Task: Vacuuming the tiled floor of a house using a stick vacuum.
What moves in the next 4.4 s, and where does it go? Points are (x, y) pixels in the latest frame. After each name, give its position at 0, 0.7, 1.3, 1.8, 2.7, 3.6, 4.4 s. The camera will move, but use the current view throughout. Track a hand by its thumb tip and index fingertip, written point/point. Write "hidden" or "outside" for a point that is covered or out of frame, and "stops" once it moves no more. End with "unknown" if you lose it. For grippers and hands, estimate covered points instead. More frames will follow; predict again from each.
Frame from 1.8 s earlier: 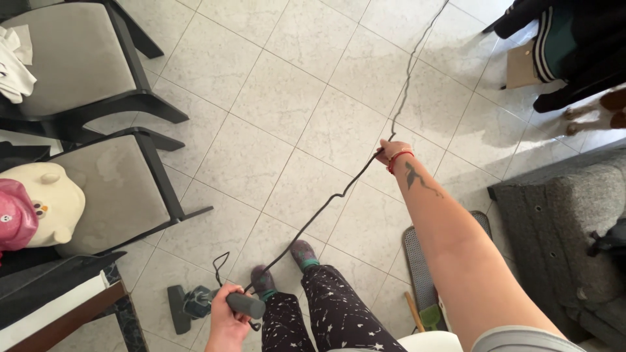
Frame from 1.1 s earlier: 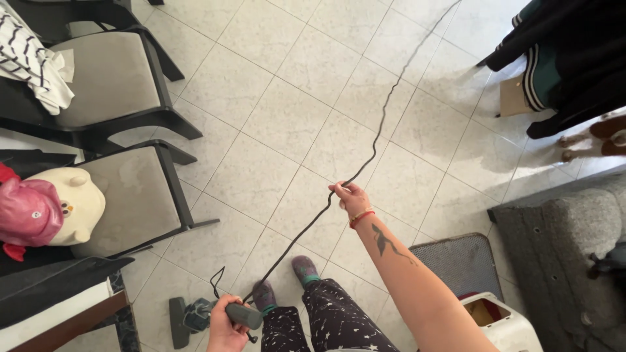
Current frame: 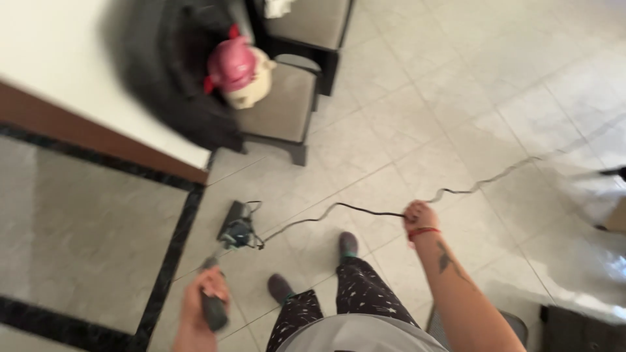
gray stick vacuum: (233, 241) (149, 269) (124, 271) (109, 252) (110, 207) (84, 216) (67, 228)
black power cord: (411, 215) (386, 221) (352, 197) (321, 209) (316, 190) (270, 205) (286, 262)
left hand: (214, 279)/(209, 283) (179, 325)/(180, 335) (152, 341)/outside (153, 297)/(158, 305) (166, 235)/(173, 243) (138, 249)/(142, 259) (116, 259)/(119, 269)
right hand: (417, 200)/(421, 208) (397, 209)/(397, 212) (358, 184)/(361, 187) (327, 198)/(329, 200) (325, 177)/(320, 180) (281, 195)/(276, 200) (302, 251)/(293, 260)

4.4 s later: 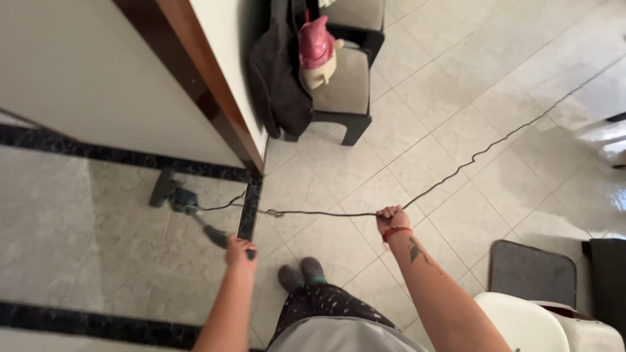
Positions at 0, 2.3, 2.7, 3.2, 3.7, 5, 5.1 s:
gray stick vacuum: (190, 206) (43, 192) (84, 200) (35, 192) outside outside outside
black power cord: (387, 213) (307, 243) (304, 216) (302, 218) (287, 224) (257, 221) (250, 226)
left hand: (233, 232)/(238, 241) (77, 222)/(81, 231) (152, 240)/(154, 250) (97, 237)/(99, 248) (32, 217)/(35, 226) (20, 278)/(21, 288) (10, 267)/(13, 277)
right hand: (399, 201)/(395, 208) (323, 225)/(316, 236) (320, 199)/(312, 210) (316, 200)/(310, 210) (303, 217)/(296, 222) (271, 209)/(262, 218) (268, 213)/(260, 221)

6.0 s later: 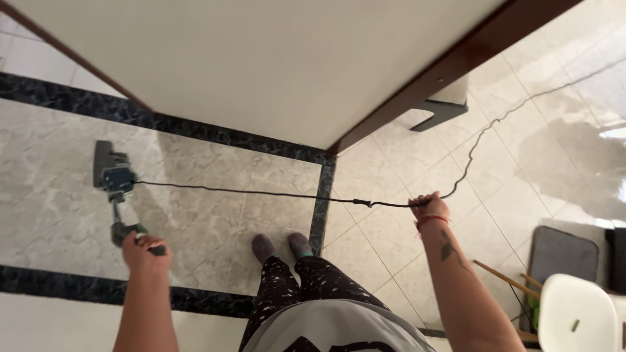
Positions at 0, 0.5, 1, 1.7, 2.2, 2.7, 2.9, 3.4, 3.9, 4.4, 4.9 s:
gray stick vacuum: (117, 191) (121, 189) (117, 188) (134, 210) (126, 210) (132, 208) (133, 207) (136, 210) (138, 211) (138, 211) (138, 216)
black power cord: (419, 203) (365, 180) (382, 181) (403, 169) (396, 162) (395, 169) (394, 167) (393, 159) (396, 156) (401, 153) (408, 171)
left hand: (133, 230)/(137, 242) (141, 232)/(147, 241) (127, 240)/(133, 248) (180, 273)/(186, 282) (166, 271)/(172, 283) (154, 283)/(162, 288) (151, 282)/(159, 290) (153, 284)/(160, 294) (153, 290)/(160, 296) (153, 288)/(158, 299) (146, 296)/(151, 308)
right hand: (439, 191)/(429, 198) (375, 184)/(377, 174) (387, 176)/(386, 177) (418, 164)/(411, 164) (408, 155)/(406, 155) (402, 163)/(402, 163) (401, 161)/(402, 161) (399, 160)/(400, 157) (399, 155)/(401, 148) (404, 149)/(405, 148) (407, 170)/(412, 170)

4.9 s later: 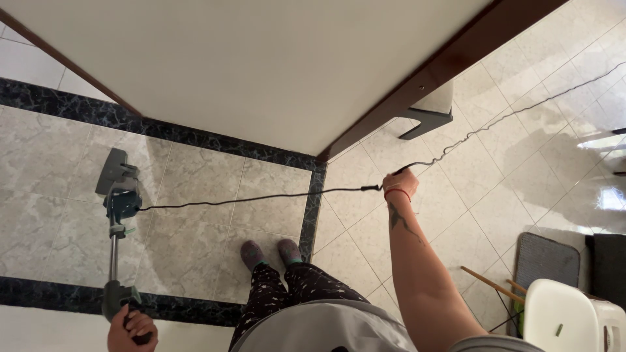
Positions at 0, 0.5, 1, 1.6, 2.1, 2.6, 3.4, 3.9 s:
black power cord: (391, 176) (380, 230) (385, 206) (386, 224) (384, 200) (382, 173) (395, 184) (384, 187)
left hand: (125, 301)/(129, 314) (110, 299)/(112, 315) (114, 298)/(117, 307) (127, 298)/(129, 311) (127, 303)/(128, 317) (128, 300)/(129, 313) (126, 299)/(128, 314) (128, 298)/(130, 308)
right hand: (390, 175)/(395, 175) (380, 231)/(379, 232) (375, 210)/(389, 206) (382, 215)/(389, 221) (388, 203)/(389, 198) (387, 173)/(389, 167) (387, 182)/(394, 183) (388, 188)/(385, 180)

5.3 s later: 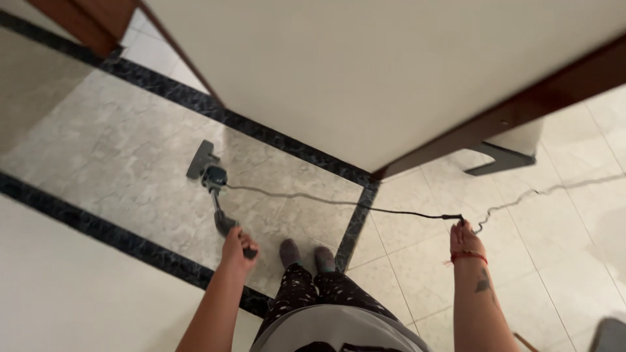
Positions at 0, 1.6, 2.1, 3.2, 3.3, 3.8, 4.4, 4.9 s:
gray stick vacuum: (214, 186) (230, 215) (160, 207) (282, 268) (294, 273) (343, 321) outside outside
black power cord: (461, 220) hidden hidden (418, 178) (420, 178) (451, 186) (478, 203) (512, 198)
left hand: (239, 228)/(239, 237) (272, 231)/(296, 235) (196, 231)/(221, 234) (340, 312)/(357, 313) (357, 318)/(368, 316) outside outside outside

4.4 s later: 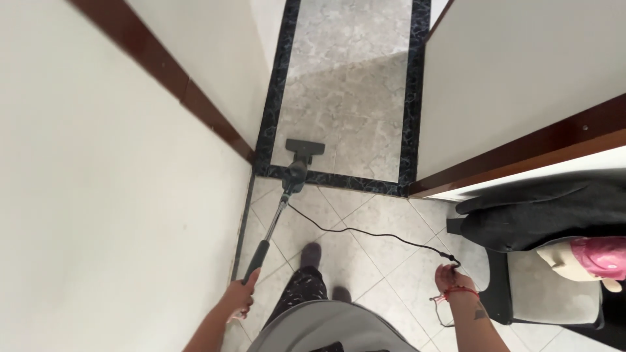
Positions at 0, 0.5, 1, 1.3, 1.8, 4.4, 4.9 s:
gray stick vacuum: (290, 190) (294, 218) (287, 253) (278, 245) (262, 176) outside outside
black power cord: (440, 253) (460, 286) (452, 277) (441, 273) (433, 252) hidden hidden
left hand: (257, 272)/(249, 294) (268, 299)/(263, 322) (276, 345)/outside (272, 327)/outside (250, 235)/(245, 265) outside outside
right hand: (455, 273)/(454, 266) (476, 303)/(476, 298) (466, 291)/(464, 286) (454, 282)/(452, 278) (450, 266)/(449, 260) unknown

